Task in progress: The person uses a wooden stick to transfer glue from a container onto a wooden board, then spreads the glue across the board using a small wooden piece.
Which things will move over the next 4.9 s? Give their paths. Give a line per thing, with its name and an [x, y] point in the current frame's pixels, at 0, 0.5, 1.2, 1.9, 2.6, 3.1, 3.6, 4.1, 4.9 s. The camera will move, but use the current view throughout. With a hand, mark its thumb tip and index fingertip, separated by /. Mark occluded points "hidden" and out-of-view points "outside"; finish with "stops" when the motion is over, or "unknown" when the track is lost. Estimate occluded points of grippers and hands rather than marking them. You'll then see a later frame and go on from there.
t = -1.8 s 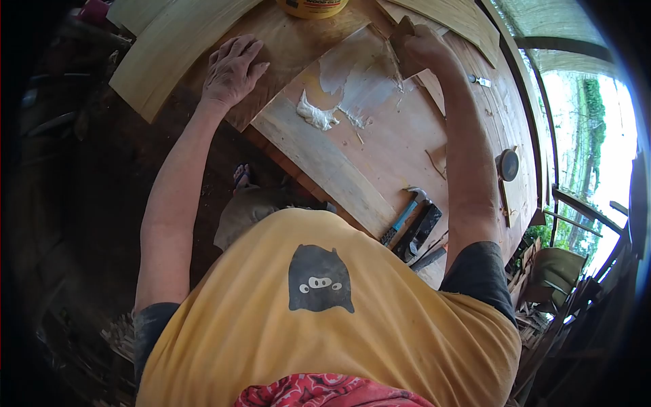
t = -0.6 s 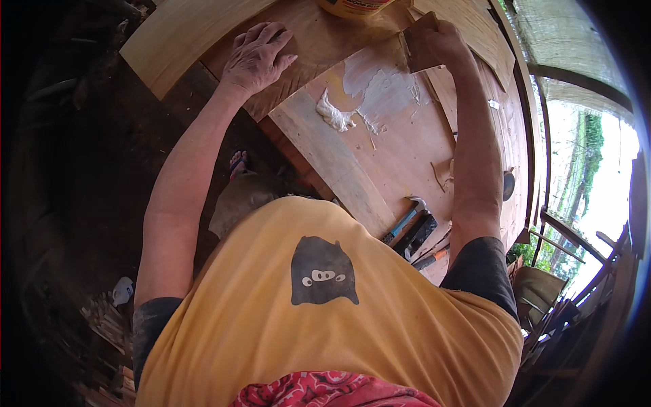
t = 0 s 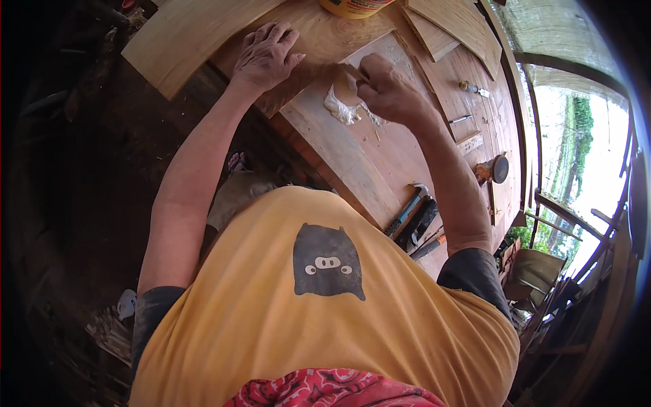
small flat wooden spreader: [349, 83] [376, 101] [412, 99] [428, 78] [435, 62] [394, 43] [366, 116] [379, 99] [374, 103]
right hand: [363, 83]/[368, 77] [366, 137]/[371, 117] [408, 128]/[415, 117] [432, 80]/[437, 78] [445, 58]/[443, 52] [385, 35]/[397, 42] [386, 123]/[391, 112] [394, 96]/[398, 87] [392, 106]/[401, 99]

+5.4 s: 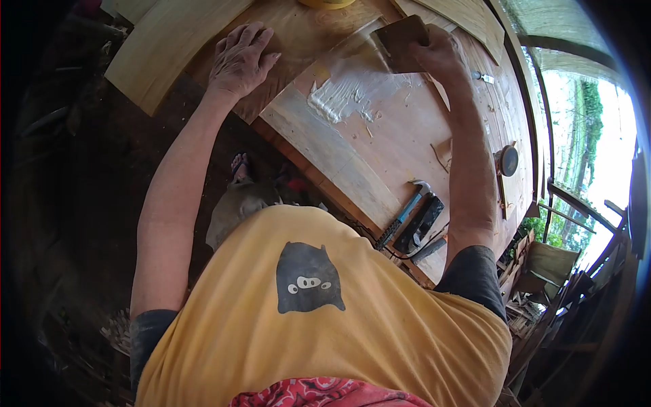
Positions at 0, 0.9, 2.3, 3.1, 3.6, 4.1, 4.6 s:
small flat wooden spreader: [404, 46] [419, 47] [398, 57] [358, 83] [377, 67] [391, 54] [402, 44]
right hand: [411, 45]/[415, 35] [420, 44]/[423, 42] [414, 51]/[415, 55] [373, 83]/[373, 85] [393, 64]/[388, 66] [411, 49]/[404, 51] [423, 42]/[416, 45]

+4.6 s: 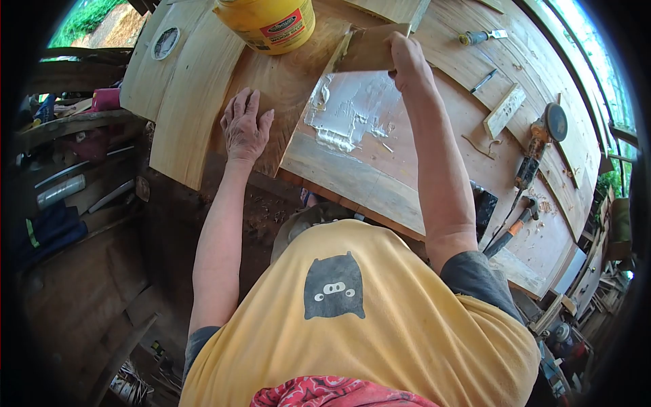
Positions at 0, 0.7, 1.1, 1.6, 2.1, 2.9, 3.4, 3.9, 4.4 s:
small flat wooden spreader: [371, 49] [326, 112] [299, 164] [279, 169] [309, 133] [329, 115] [323, 136] [293, 178] [363, 151]
right hand: [389, 36]/[387, 42] [336, 107]/[343, 115] [305, 161]/[315, 166] [281, 171]/[296, 169] [318, 119]/[324, 121] [340, 112]/[345, 115] [336, 129]/[339, 134] [295, 172]/[299, 175] [371, 157]/[376, 149]

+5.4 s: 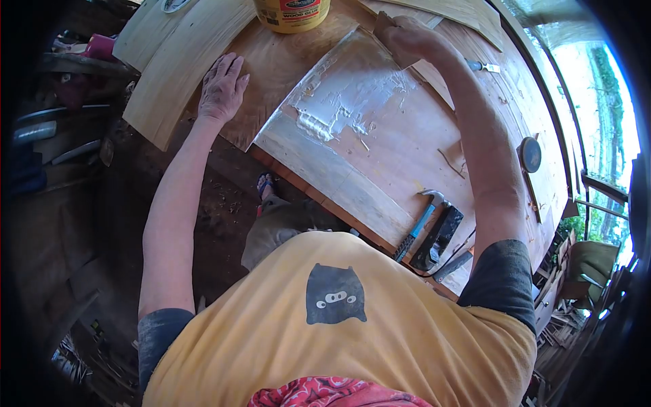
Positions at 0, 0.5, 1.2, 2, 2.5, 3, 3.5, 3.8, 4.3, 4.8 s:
small flat wooden spreader: [397, 41] [372, 34] [264, 137] [406, 55] [397, 35] [395, 37] [384, 28] [390, 35] [383, 101] [414, 60]
right hand: [390, 32]/[393, 31] [357, 27]/[361, 26] [283, 154]/[284, 140] [408, 53]/[416, 52] [400, 28]/[398, 24] [397, 28]/[391, 24] [383, 19]/[378, 16] [386, 28]/[386, 22] [396, 104]/[395, 83] [416, 56]/[423, 55]

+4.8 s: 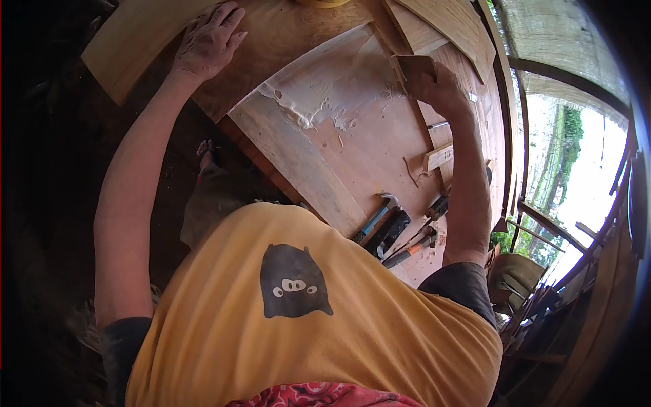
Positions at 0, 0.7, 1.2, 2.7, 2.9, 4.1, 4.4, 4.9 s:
small flat wooden spreader: [416, 75] [388, 92] [375, 114] [420, 75] [405, 84] [396, 43] [396, 36] [369, 59]
right hand: [421, 74]/[425, 73] [398, 101]/[408, 97] [386, 140]/[390, 128] [423, 84]/[421, 77] [407, 93]/[412, 90] [392, 34]/[391, 32] [398, 27]/[399, 24] [363, 59]/[376, 61]

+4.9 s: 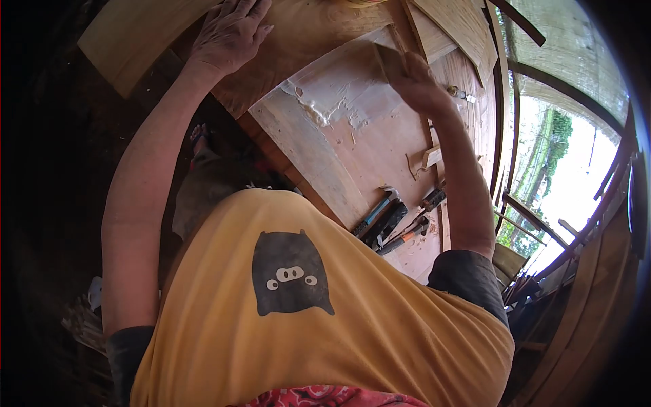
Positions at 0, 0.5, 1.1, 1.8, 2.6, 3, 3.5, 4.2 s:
small flat wooden spreader: [393, 67] [398, 107] [366, 122] [282, 114] [267, 150] [306, 102] [288, 152] [303, 165]
left hand: [267, 28]/[263, 1] [268, 28]/[264, 0] [268, 28]/[263, 2] [264, 30]/outside [263, 31]/outside [255, 43]/[254, 17] [178, 224]/[172, 219] [200, 231]/[202, 229]
right hand: [388, 66]/[399, 69] [401, 125]/[407, 114] [370, 136]/[374, 127] [286, 146]/[296, 128] [278, 196]/[285, 173] [316, 135]/[322, 118] [315, 160]/[306, 154] [327, 173]/[317, 174]

